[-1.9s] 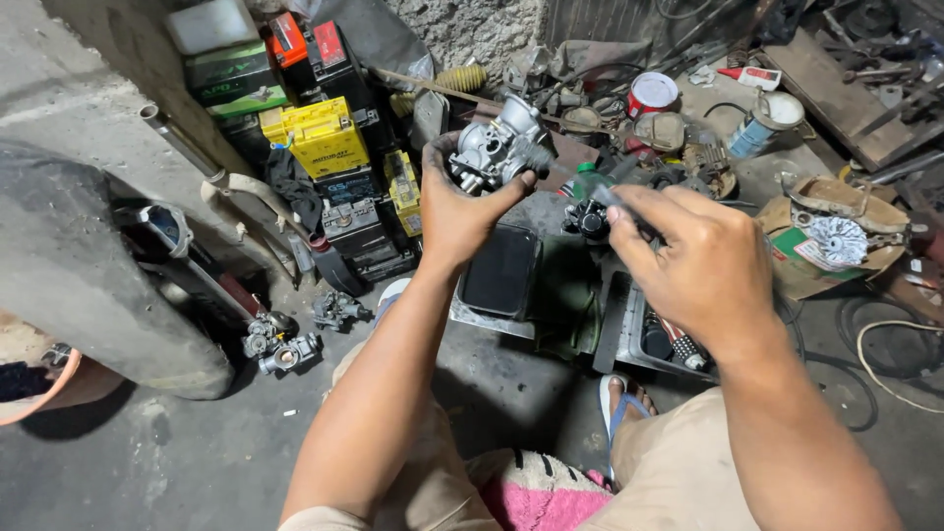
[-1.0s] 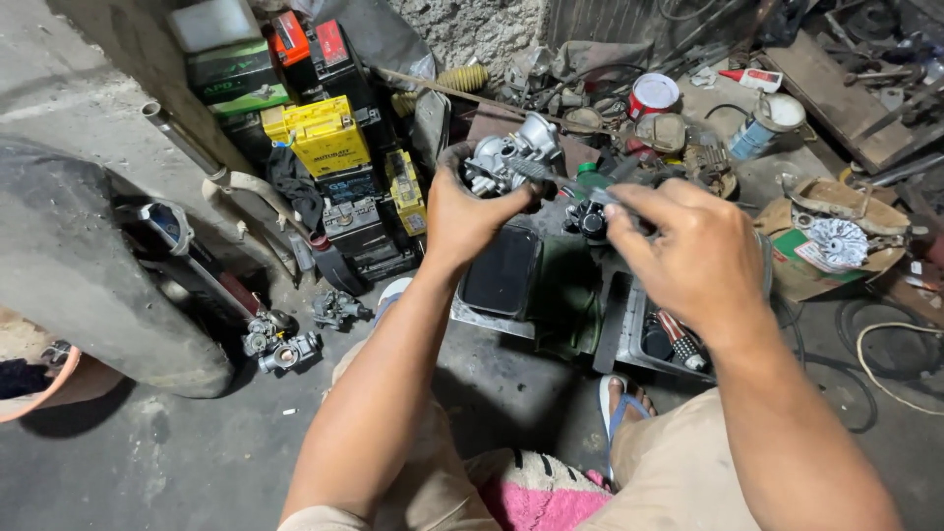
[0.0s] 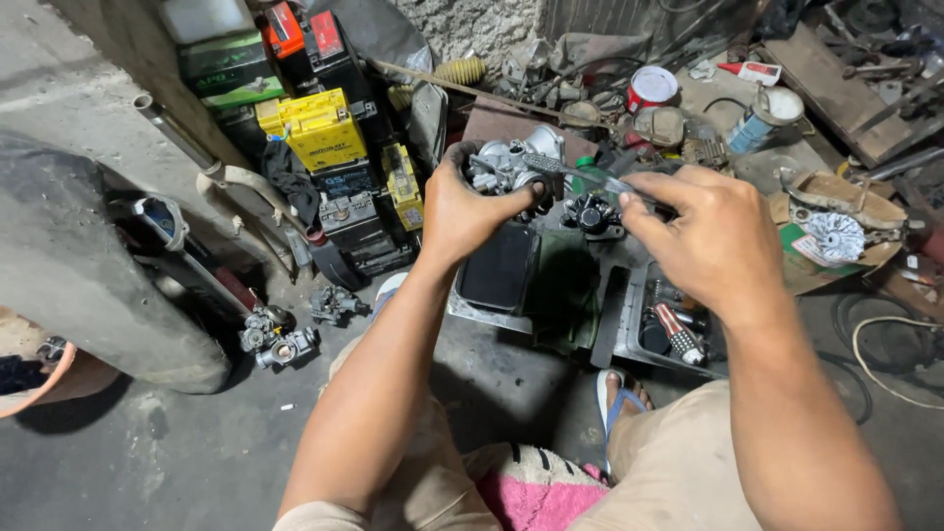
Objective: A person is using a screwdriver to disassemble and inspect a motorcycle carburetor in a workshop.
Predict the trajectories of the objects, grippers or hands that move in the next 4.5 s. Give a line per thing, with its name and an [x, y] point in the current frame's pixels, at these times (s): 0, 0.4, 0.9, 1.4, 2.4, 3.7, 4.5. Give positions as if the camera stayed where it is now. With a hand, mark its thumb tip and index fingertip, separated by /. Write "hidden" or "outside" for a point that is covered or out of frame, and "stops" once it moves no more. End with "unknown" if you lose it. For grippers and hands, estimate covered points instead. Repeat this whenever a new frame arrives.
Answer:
silver metal carburetor: [510, 164] [512, 167] [517, 163] [510, 148] [495, 178] [482, 215] [492, 178]
dark-handled toothbrush: [605, 183] [600, 175] [590, 185] [604, 166] [594, 196] [587, 241] [590, 175]
left hand: [541, 189]/[485, 153] [538, 186]/[491, 154] [544, 198]/[490, 146] [545, 184]/[475, 132] [485, 174]/[468, 185] [454, 202]/[461, 218] [494, 174]/[479, 184]
right hand: [632, 200]/[632, 184] [627, 196]/[623, 180] [615, 197]/[614, 188] [621, 188]/[621, 173] [621, 220]/[609, 201] [607, 259]/[602, 242] [625, 188]/[626, 189]

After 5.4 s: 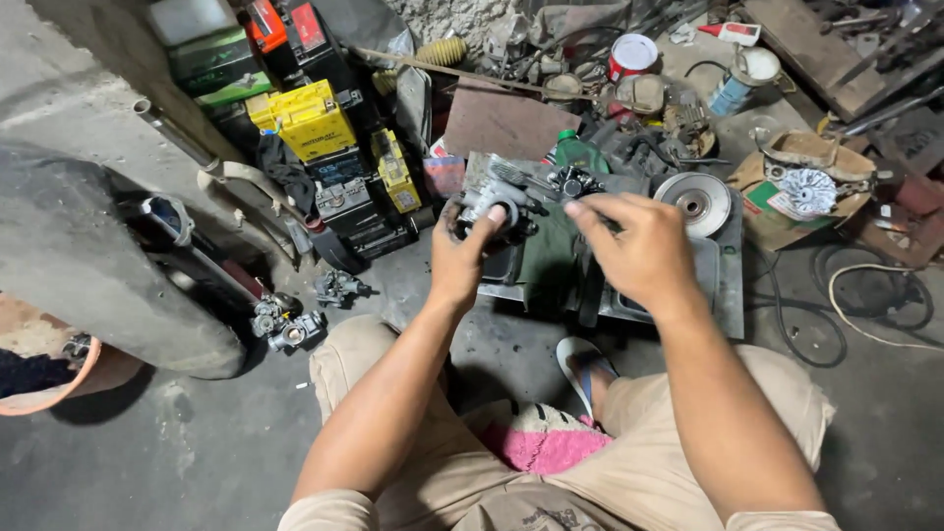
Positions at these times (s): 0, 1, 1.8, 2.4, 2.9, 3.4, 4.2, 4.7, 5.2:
silver metal carburetor: [499, 202] [481, 193] [477, 214] [480, 210] [498, 211] [511, 190] [459, 190] [452, 186] [453, 185]
dark-handled toothbrush: [561, 198] [571, 194] [554, 208] [556, 195] [551, 176] [561, 129] [560, 188] [564, 178] [567, 187]
left hand: [494, 210]/[470, 199] [473, 193]/[453, 196] [435, 182]/[486, 196] [429, 178]/[493, 199] [455, 179]/[510, 211] [529, 241]/[450, 153] [497, 207]/[439, 178] [491, 201]/[429, 177] [494, 205]/[426, 177]
right hand: [576, 207]/[573, 208] [586, 200]/[595, 202] [568, 213]/[569, 214] [570, 203]/[571, 204] [546, 201]/[558, 174] [550, 168]/[561, 197] [583, 194]/[581, 197] [583, 190]/[583, 194] [588, 198]/[592, 197]

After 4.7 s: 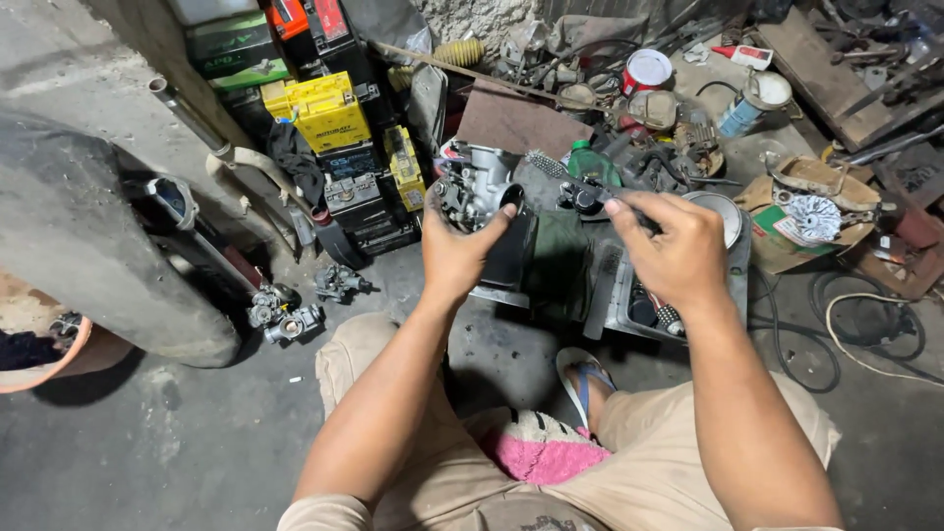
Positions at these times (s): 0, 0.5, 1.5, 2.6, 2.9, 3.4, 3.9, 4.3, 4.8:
silver metal carburetor: [476, 189] [478, 188] [497, 193] [486, 186] [468, 185] [466, 181] [477, 167] [492, 162] [491, 169]
dark-handled toothbrush: [593, 189] [593, 198] [566, 237] [551, 243] [541, 247] [535, 241] [543, 233] [539, 229] [543, 211]
left hand: [516, 207]/[452, 178] [520, 212]/[449, 178] [532, 230]/[458, 168] [516, 206]/[453, 171] [453, 176]/[423, 185] [469, 186]/[421, 186] [454, 162]/[467, 150] [447, 138]/[442, 136] [435, 159]/[454, 144]
right hand: [611, 203]/[611, 206] [614, 211]/[617, 210] [590, 251]/[595, 250] [570, 265]/[576, 257] [560, 269]/[567, 260] [554, 265]/[560, 251] [566, 255]/[569, 247] [557, 245]/[557, 241] [566, 231]/[564, 220]

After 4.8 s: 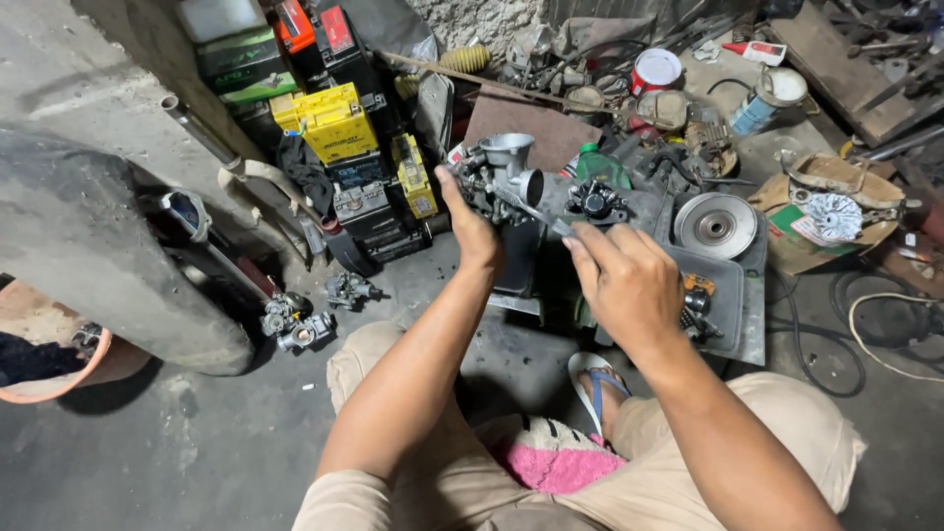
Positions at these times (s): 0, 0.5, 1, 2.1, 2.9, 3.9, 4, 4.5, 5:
silver metal carburetor: [497, 178] [517, 184] [526, 186] [492, 179] [504, 183] [492, 176] [492, 179] [508, 188] [517, 195]
dark-handled toothbrush: [550, 221] [599, 181] [550, 166] [575, 242] [550, 279] [572, 243] [573, 246] [612, 168] [604, 184]
left hand: [440, 170]/[460, 154] [506, 166]/[485, 174] [487, 161]/[505, 180] [464, 147]/[494, 172] [491, 163]/[493, 173] [471, 149]/[470, 166] [472, 150]/[469, 166] [477, 173]/[461, 186] [496, 171]/[464, 179]
right hand: [573, 241]/[572, 230] [581, 235]/[597, 201] [533, 211]/[553, 214] [579, 237]/[580, 236] [558, 286]/[567, 290] [583, 252]/[584, 254] [583, 256]/[585, 246] [627, 178]/[628, 188] [623, 194]/[637, 200]

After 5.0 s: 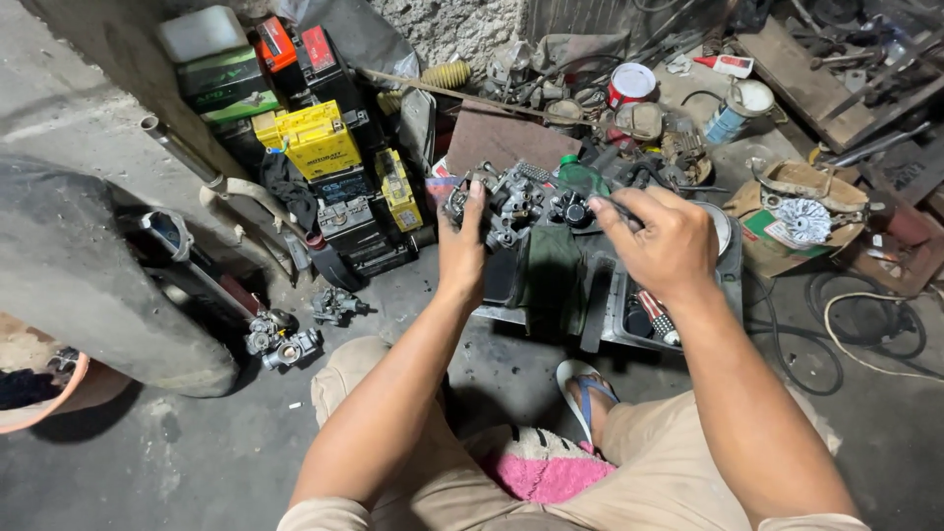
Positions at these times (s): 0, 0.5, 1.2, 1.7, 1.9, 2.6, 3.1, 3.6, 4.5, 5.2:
silver metal carburetor: [499, 207] [501, 206] [496, 203] [494, 201] [494, 201] [493, 203] [490, 201] [485, 198] [473, 197] [470, 194]
dark-handled toothbrush: [581, 195] [581, 197] [572, 197] [591, 201] [585, 201] [583, 205] [580, 221] [575, 222] [582, 225] [546, 242]
left hand: [477, 184]/[446, 192] [470, 182]/[443, 200] [460, 173]/[444, 196] [454, 167]/[449, 182] [455, 160]/[457, 177] [450, 170]/[449, 188] [451, 167]/[443, 196] [448, 184]/[432, 210] [423, 171]/[448, 170] [457, 195]/[414, 205]
right hand: [599, 204]/[613, 210] [595, 206]/[612, 211] [599, 213]/[618, 215] [608, 207]/[624, 211] [603, 206]/[615, 214] [597, 215]/[615, 215] [594, 232]/[621, 229] [589, 233]/[613, 228] [603, 239]/[608, 246] [561, 260]/[574, 263]

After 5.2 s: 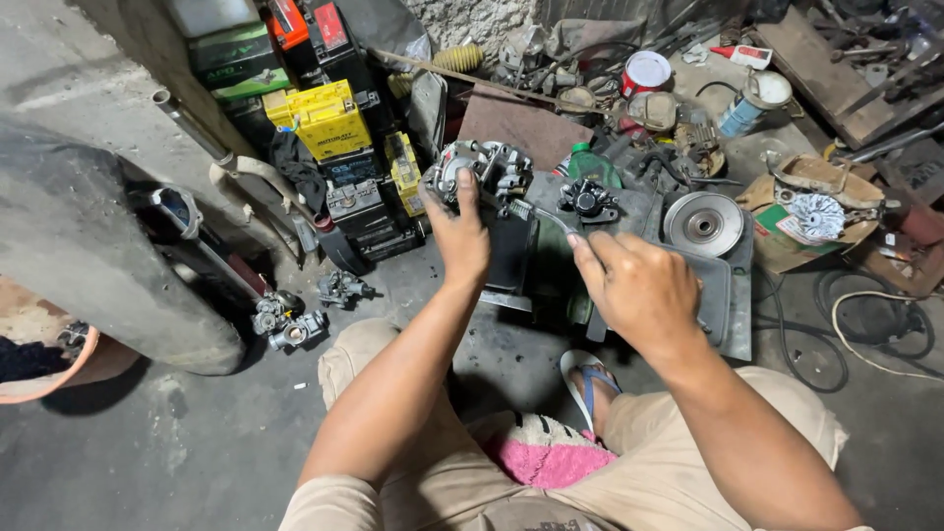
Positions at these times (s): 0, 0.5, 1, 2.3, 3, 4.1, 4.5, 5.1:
silver metal carburetor: [482, 177] [488, 178] [494, 179] [502, 182] [507, 195] [524, 197] [526, 196] [532, 199]
dark-handled toothbrush: [561, 226] [575, 221] [576, 228] [612, 194] [607, 199] [607, 186] [608, 183] [614, 181]
left hand: [470, 177]/[425, 187] [483, 171]/[433, 182] [525, 194]/[441, 157] [480, 156]/[456, 172] [523, 178]/[489, 180] [509, 156]/[499, 174] stops
right hand: [575, 244]/[588, 248] [592, 240]/[600, 237] [578, 253]/[583, 241] [625, 216]/[635, 209] [627, 212]/[634, 199] [617, 200]/[631, 188] [620, 198]/[630, 189] [630, 201]/[639, 189]

